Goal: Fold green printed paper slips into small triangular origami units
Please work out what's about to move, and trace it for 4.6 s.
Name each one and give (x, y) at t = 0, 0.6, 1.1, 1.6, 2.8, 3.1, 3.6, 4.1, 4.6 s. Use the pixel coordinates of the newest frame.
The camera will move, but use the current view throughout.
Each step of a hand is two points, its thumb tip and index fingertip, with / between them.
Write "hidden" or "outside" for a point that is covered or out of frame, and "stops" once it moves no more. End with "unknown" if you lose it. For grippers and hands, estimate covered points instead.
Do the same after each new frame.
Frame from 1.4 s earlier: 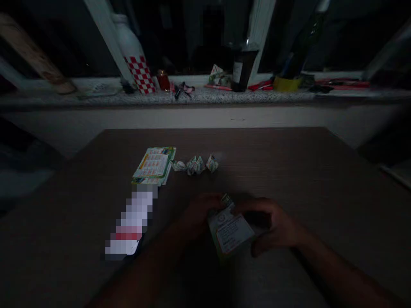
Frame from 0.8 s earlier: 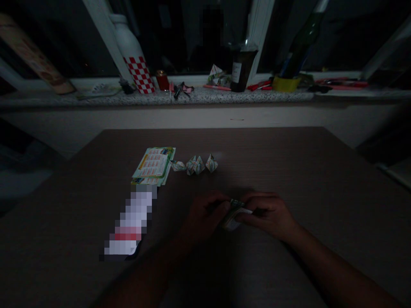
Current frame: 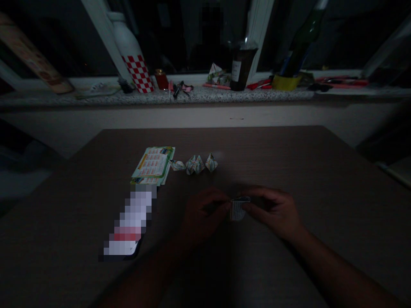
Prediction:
green and white printed paper slip: (239, 209) (239, 210) (238, 210) (238, 210) (235, 206) (234, 206) (232, 202) (229, 199) (226, 196)
left hand: (229, 204)/(232, 205) (232, 207)/(232, 204) (231, 206)/(232, 206) (230, 206)/(232, 206) (227, 201)/(227, 201) (223, 198)/(224, 199) (222, 194)/(222, 197) (219, 191)/(219, 193) (218, 189)/(217, 189)
right hand: (243, 204)/(242, 198) (243, 204)/(241, 199) (243, 205)/(241, 201) (244, 205)/(241, 200) (244, 204)/(240, 205) (241, 205)/(237, 202) (240, 202)/(237, 204) stops

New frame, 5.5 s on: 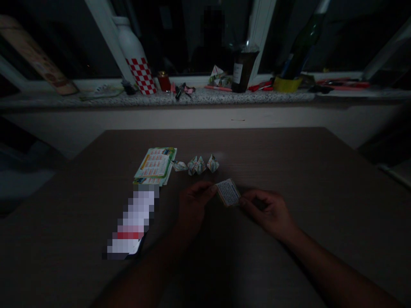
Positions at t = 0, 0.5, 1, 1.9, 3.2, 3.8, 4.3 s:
green and white printed paper slip: (228, 192) (231, 200) (237, 205) (237, 202) (236, 196) (236, 198) (235, 202)
left hand: (216, 187)/(214, 187) (220, 195)/(222, 190) (233, 209)/(237, 209) (218, 200)/(222, 199) (234, 211)/(238, 201) (224, 200)/(226, 199) (230, 205)/(231, 203)
right hand: (241, 200)/(240, 204) (246, 206)/(243, 207) (242, 213)/(238, 211) (255, 206)/(259, 213) (243, 202)/(239, 201) (251, 202)/(246, 200) (247, 207)/(240, 204)

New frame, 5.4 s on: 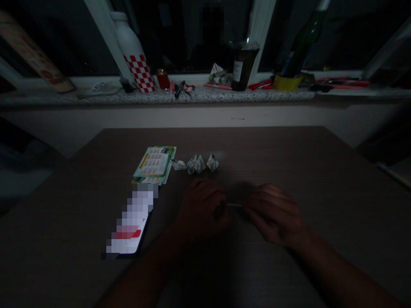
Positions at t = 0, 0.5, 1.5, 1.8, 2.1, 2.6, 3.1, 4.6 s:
left hand: (223, 206)/(225, 205) (227, 205)/(227, 193) (231, 205)/(237, 203) (232, 208)/(237, 200) (232, 208)/(240, 201) (235, 211)/(235, 210) (229, 208)/(233, 208) (235, 225)/(242, 192)
right hand: (248, 210)/(244, 210) (250, 206)/(247, 204) (248, 204)/(243, 202) (245, 206)/(239, 205) (244, 206)/(238, 203) (246, 211)/(242, 208) (261, 194)/(254, 195) (245, 214)/(244, 215)

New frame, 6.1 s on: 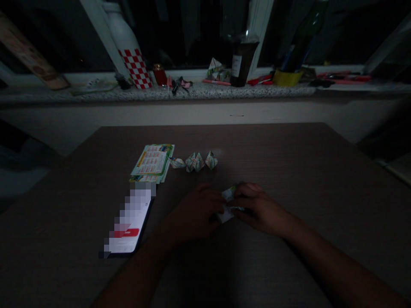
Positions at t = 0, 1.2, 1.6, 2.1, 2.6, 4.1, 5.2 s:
left hand: (218, 223)/(226, 218) (223, 203)/(218, 204) stops

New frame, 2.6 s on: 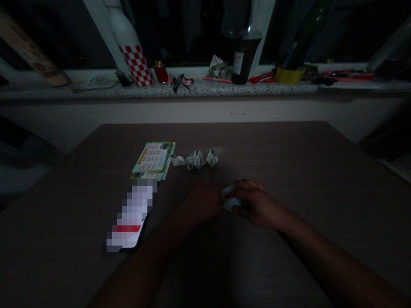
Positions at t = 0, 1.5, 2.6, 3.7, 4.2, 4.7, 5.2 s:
left hand: (224, 199)/(218, 201) (224, 199)/(218, 200) (224, 199)/(218, 201) (218, 205)/(211, 202) (207, 203)/(209, 198) (225, 204)/(224, 205) (227, 197)/(227, 197)
right hand: (236, 209)/(225, 198) (232, 208)/(224, 200) (230, 209)/(224, 202) (232, 209)/(224, 201) (235, 214)/(222, 201) (235, 213)/(229, 207) (239, 200)/(234, 199)

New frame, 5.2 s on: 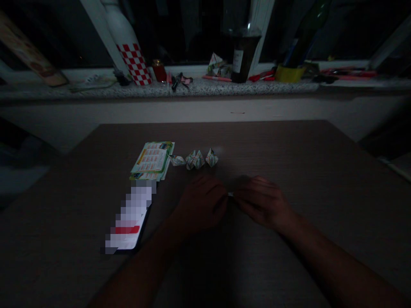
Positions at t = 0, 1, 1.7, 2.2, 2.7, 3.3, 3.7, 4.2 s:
green and white printed paper slip: (231, 194) hidden (231, 199) (235, 188) (235, 200) (233, 207) (240, 196) (242, 198)
left hand: (226, 198)/(226, 197) (231, 201)/(229, 204) (222, 197)/(221, 201) (209, 187)/(207, 186) (234, 197)/(225, 191) (233, 200)/(230, 194) (231, 194)/(232, 191) (234, 198)/(239, 195)
right hand: (239, 201)/(234, 200) (241, 205)/(234, 208) (243, 206)/(239, 207) (255, 197)/(251, 198) (245, 196)/(246, 196) (241, 221)/(236, 204) (245, 198)/(243, 206) (243, 195)/(251, 210)

